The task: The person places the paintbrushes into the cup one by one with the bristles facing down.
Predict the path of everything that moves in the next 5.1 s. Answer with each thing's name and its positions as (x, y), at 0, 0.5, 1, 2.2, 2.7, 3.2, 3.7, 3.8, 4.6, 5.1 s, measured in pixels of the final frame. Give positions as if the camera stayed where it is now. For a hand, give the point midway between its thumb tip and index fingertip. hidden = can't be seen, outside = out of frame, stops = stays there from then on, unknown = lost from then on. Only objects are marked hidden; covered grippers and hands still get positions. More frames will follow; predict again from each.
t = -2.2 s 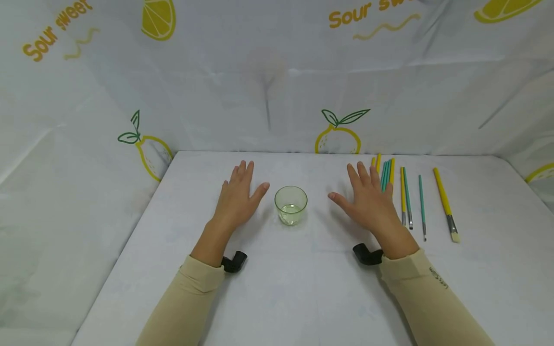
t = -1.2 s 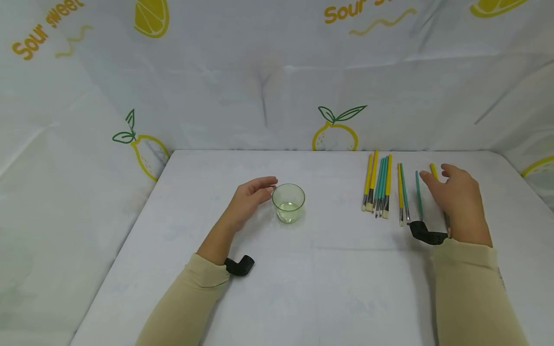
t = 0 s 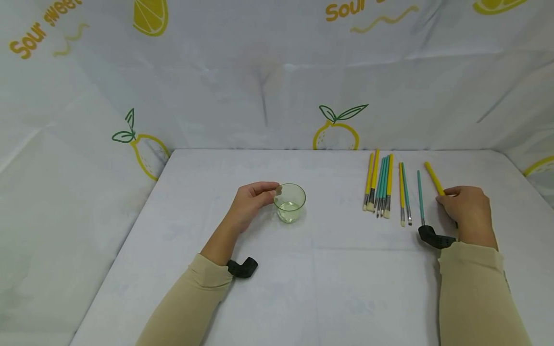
large yellow paintbrush: (441, 194) (408, 159) (347, 159) (292, 172) stops
right hand: (455, 197) (419, 158) (355, 163) (299, 175) (299, 177) (303, 173) (371, 152) (389, 152) (398, 183) (397, 185)

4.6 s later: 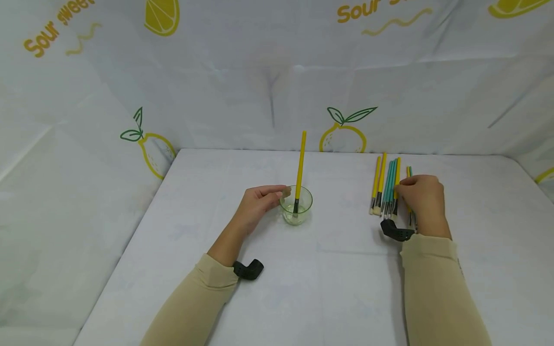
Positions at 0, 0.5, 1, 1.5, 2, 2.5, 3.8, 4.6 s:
wide yellow paintbrush: (396, 188) (396, 188) (396, 188) (395, 188) (395, 166) (376, 145) (306, 175) (302, 174)
right hand: (406, 186) (404, 188) (406, 188) (406, 187) (406, 162) (374, 150) (310, 179) (305, 186)

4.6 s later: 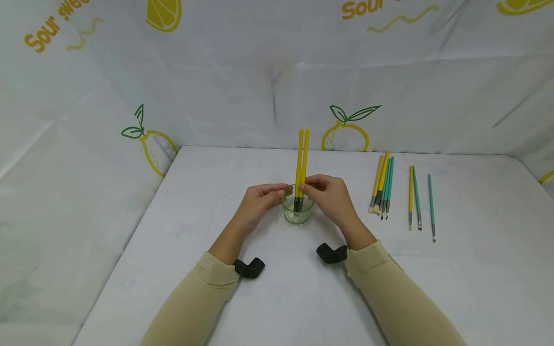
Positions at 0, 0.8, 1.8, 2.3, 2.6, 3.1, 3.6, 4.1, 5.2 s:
teal paintbrush: (390, 187) (390, 187) (389, 188) (391, 189) (392, 188) (393, 185) (394, 174) (381, 158) (339, 148)
right hand: (307, 185) (325, 173) (400, 187) (399, 187) (400, 186) (401, 183) (401, 174) (386, 159) (338, 158)

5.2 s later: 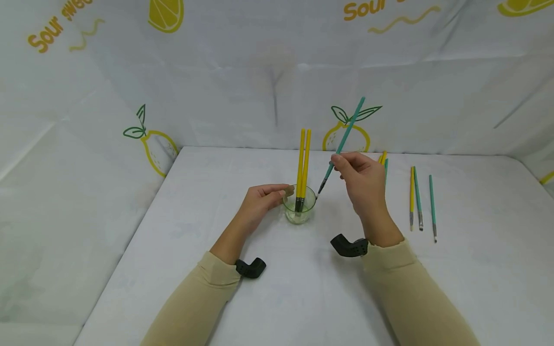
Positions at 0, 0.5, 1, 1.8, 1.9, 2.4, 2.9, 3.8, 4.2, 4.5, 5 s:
teal paintbrush: (340, 148) (315, 167) (309, 175) stops
thin teal paintbrush: (433, 208) (433, 208) (433, 208) (433, 208) (433, 208) (433, 208) (433, 208) (436, 208) (434, 208) (435, 202) (395, 176)
right hand: (339, 158) (318, 174) (313, 183) (314, 185) (317, 184) (379, 176) (437, 196) (441, 205) (440, 206) (437, 198) (405, 174)

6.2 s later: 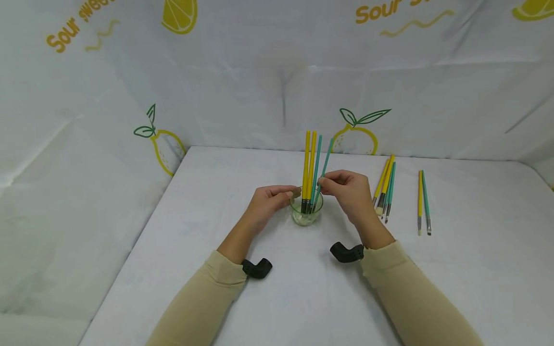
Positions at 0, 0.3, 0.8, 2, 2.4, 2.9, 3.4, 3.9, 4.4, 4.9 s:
thin yellow paintbrush: (420, 202) (420, 202) (420, 202) (420, 202) (420, 202) (420, 202) (425, 202) (423, 202) (423, 197) (408, 167)
right hand: (327, 178) (324, 181) (320, 185) (322, 186) (344, 176) (422, 177) (432, 199) (430, 201) (431, 195) (410, 168)

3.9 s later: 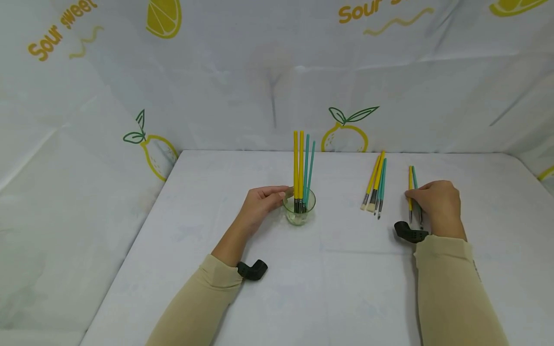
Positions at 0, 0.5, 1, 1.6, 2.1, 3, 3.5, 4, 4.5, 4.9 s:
thin yellow paintbrush: (410, 197) (410, 192) (394, 163) (357, 152) (320, 171) (309, 178) stops
right hand: (420, 196) (422, 190) (399, 165) (358, 159) (325, 175) (314, 189) (313, 189) (315, 188) (365, 172) (380, 183)

